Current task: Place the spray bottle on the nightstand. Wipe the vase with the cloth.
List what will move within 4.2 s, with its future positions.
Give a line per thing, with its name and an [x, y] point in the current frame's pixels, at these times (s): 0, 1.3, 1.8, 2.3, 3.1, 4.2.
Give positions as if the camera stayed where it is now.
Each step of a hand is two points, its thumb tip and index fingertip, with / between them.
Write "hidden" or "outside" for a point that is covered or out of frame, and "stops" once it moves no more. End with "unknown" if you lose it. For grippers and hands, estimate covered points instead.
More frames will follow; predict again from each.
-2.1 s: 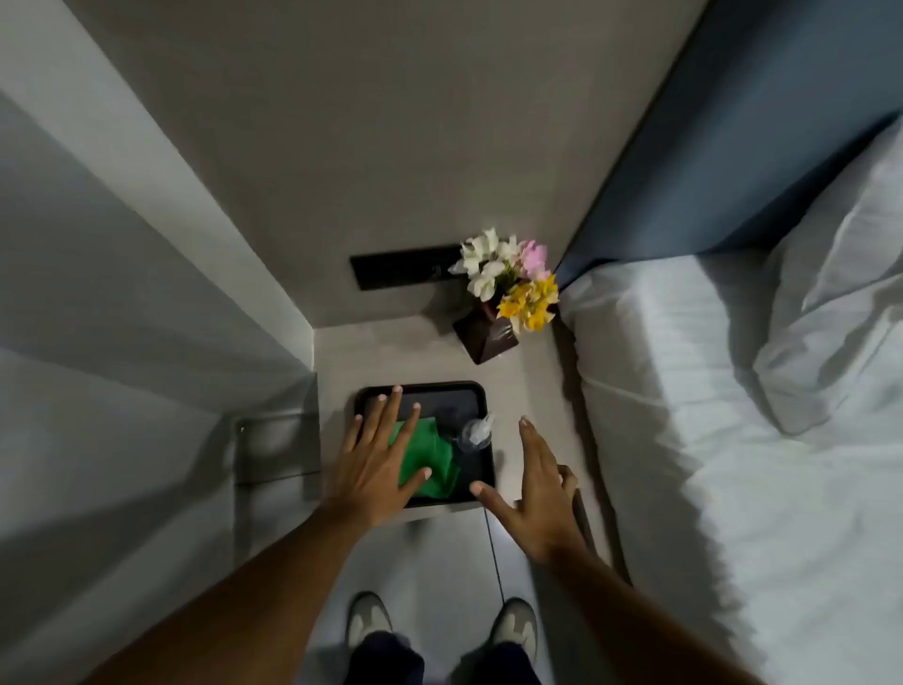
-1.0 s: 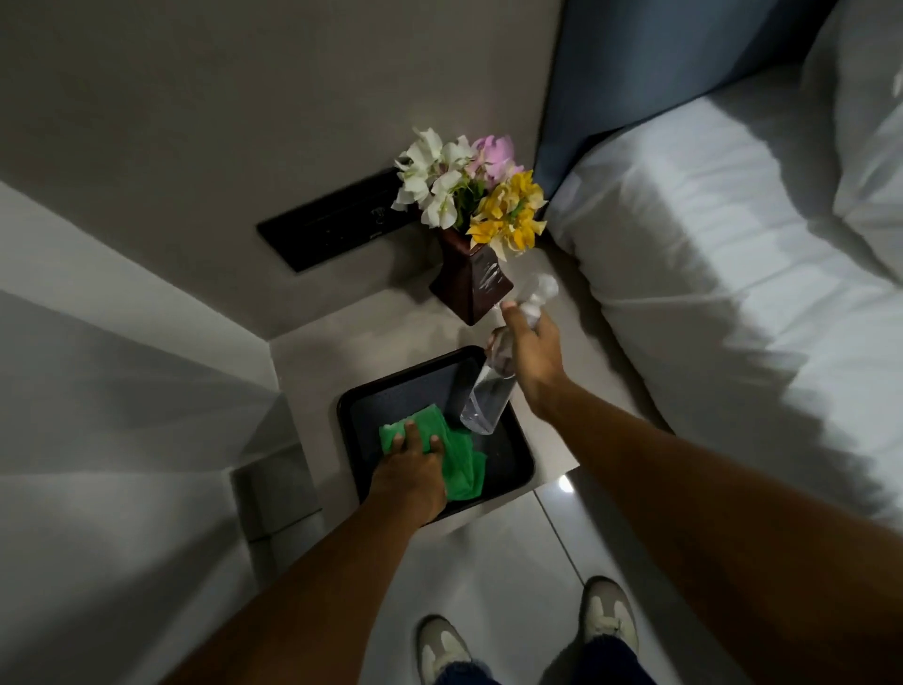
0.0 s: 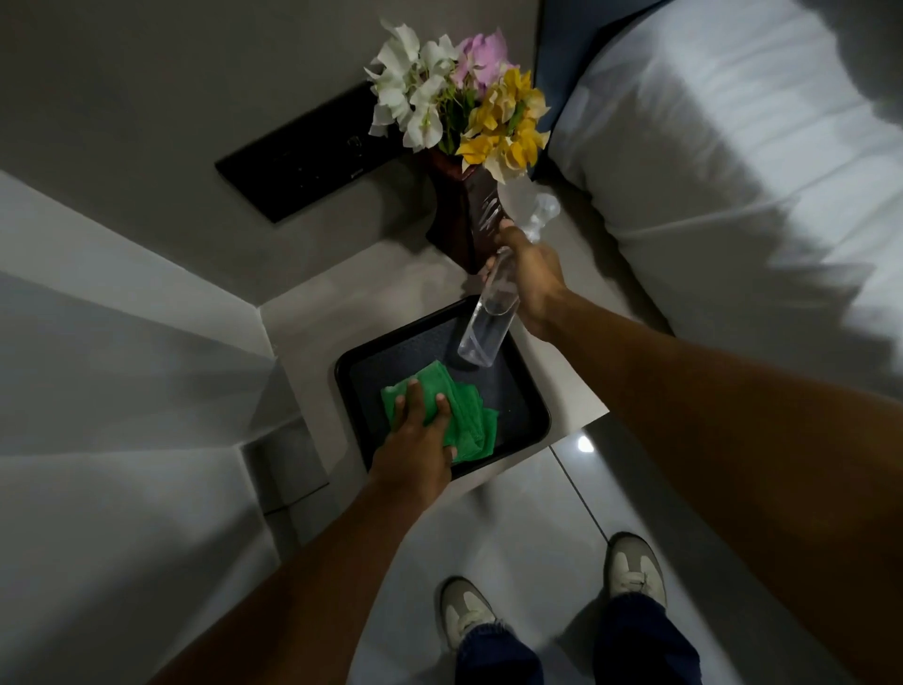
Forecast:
clear spray bottle: [502, 290] [422, 259] stops
green cloth: [442, 414] [442, 414] [442, 414] [430, 404] [541, 287] [483, 231]
left hand: [449, 443]/[440, 391] [447, 442]/[436, 388] [423, 450]/[425, 385] [420, 439]/[424, 382] [492, 189]/[506, 133] [470, 179]/[491, 142]
right hand: [506, 226]/[504, 237] [392, 276]/[433, 206] [436, 476]/[425, 392] [442, 428]/[421, 382] [550, 295]/[552, 281] [478, 262]/[499, 220]

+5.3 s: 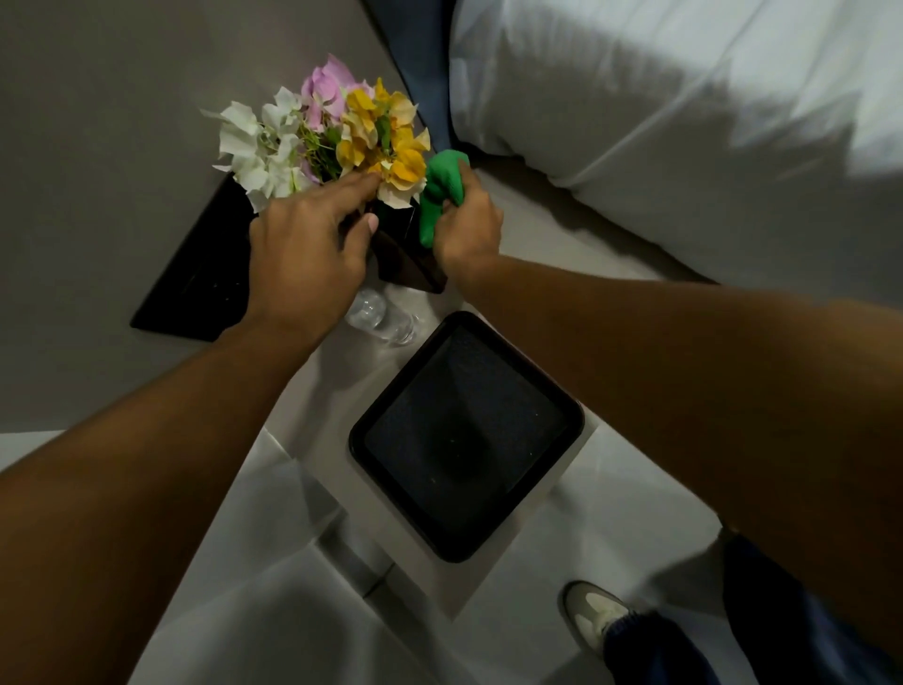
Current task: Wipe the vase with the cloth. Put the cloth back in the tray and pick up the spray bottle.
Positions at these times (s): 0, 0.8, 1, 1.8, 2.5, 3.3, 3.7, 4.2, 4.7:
clear spray bottle: [377, 314] [377, 314] [377, 314] [377, 314] [377, 314] [377, 314] [377, 314] [363, 305] [447, 348]
green cloth: [442, 194] [438, 217] [436, 233] [428, 250] [441, 366] [433, 467] [425, 470] stops
left hand: [370, 212]/[371, 163] [370, 210]/[371, 162] [369, 210]/[368, 162] [366, 224]/[365, 173] [361, 228]/[364, 145] [427, 493]/[394, 449] [452, 477]/[412, 450] [452, 474]/[406, 446] [458, 477]/[415, 443]
right hand: [449, 214]/[459, 170] [448, 229]/[454, 199] [434, 253]/[442, 217] [415, 293]/[428, 227] [484, 411]/[442, 363] [481, 509]/[425, 450] [446, 436]/[415, 407] [346, 336]/[354, 293] [431, 393]/[420, 347]

